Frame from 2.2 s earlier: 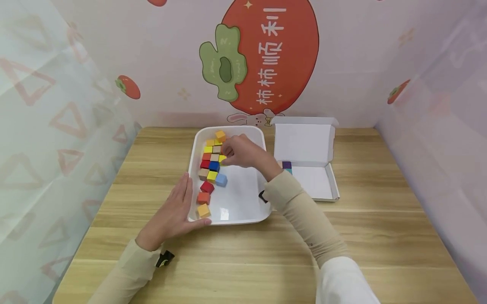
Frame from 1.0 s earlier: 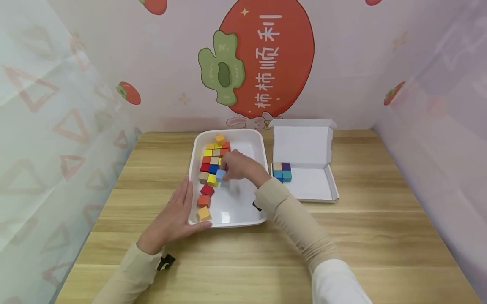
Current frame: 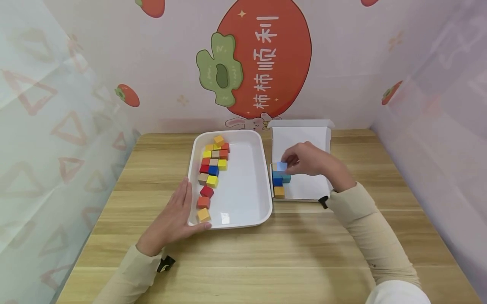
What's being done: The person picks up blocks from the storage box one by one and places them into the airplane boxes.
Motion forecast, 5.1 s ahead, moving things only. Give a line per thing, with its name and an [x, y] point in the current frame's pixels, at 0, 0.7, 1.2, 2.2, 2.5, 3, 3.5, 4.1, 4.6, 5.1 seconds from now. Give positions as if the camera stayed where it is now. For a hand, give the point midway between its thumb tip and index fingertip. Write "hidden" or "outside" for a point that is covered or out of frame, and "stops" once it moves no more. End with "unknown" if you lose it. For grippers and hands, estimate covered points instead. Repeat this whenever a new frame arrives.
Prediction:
light blue block: [280, 168] [288, 184] stops
yellow block: [222, 165] [222, 165] [222, 165] [222, 165] [222, 165] [222, 163] [230, 154] [273, 161] [287, 183] [290, 191]
right hand: [284, 172] [292, 185] [288, 181] [226, 158] [224, 163] [222, 164] [231, 156] [274, 164] [292, 186] [293, 194]

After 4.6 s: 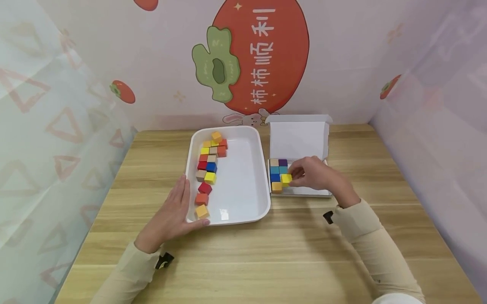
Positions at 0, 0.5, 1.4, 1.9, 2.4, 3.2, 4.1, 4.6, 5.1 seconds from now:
light orange block: [216, 137] [216, 137] [216, 137] [216, 137] [216, 137] [216, 135] [220, 131] [240, 132] [282, 141]
right hand: [290, 182] [291, 190] [290, 184] [259, 157] [226, 137] [214, 139] [219, 133] [240, 134] [286, 143]

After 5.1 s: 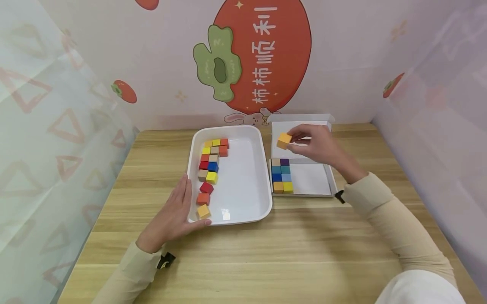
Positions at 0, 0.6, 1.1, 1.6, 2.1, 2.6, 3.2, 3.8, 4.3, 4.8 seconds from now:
light orange block: [284, 140] [300, 164] [296, 166] [294, 163] hidden hidden [293, 164] stops
right hand: [288, 143] [303, 165] [299, 167] [296, 165] [275, 155] [237, 141] [225, 148] [223, 151] [221, 151] [226, 146]

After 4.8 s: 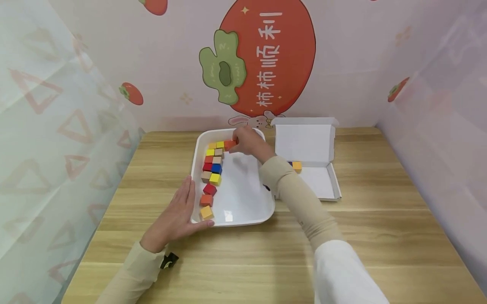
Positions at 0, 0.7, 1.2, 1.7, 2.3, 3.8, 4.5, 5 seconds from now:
red-orange block: [231, 145] [296, 159] [302, 173] [297, 175] stops
red-orange block: [227, 144] [227, 144] [227, 144] [227, 144] [227, 144] [227, 144] [226, 144] [237, 134]
right hand: [230, 148] [295, 163] [301, 176] [299, 177] [297, 171] [230, 145] [228, 144] [236, 134]

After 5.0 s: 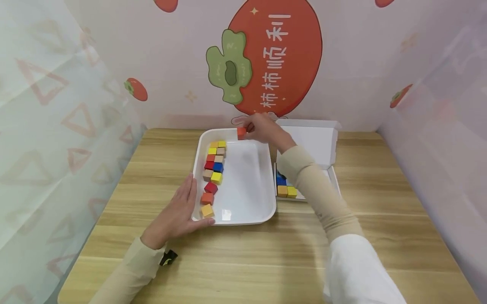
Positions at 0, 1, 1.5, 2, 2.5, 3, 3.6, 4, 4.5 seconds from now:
red-orange block: [242, 133] [306, 173] [302, 183] stops
right hand: [240, 134] [309, 177] [305, 186] [304, 186] [287, 171] [248, 162] [223, 159] [220, 168] [218, 170]

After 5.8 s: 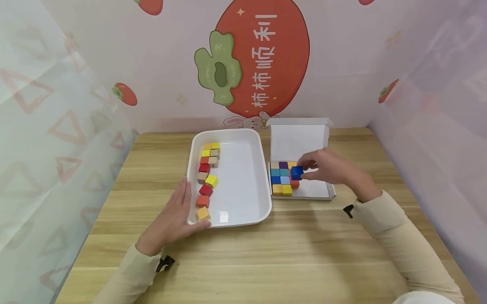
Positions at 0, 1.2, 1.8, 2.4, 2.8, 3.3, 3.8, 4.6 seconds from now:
dark blue block: [297, 173] [296, 189] [296, 190] [296, 190] [296, 190] [296, 190] [296, 190] hidden
yellow block: [212, 181] [212, 181] [212, 181] [212, 181] [212, 181] [212, 181] [211, 180] [224, 166]
right hand: [299, 176] [300, 191] [287, 179] [236, 163] [212, 162] [209, 179] [208, 183] [224, 168]

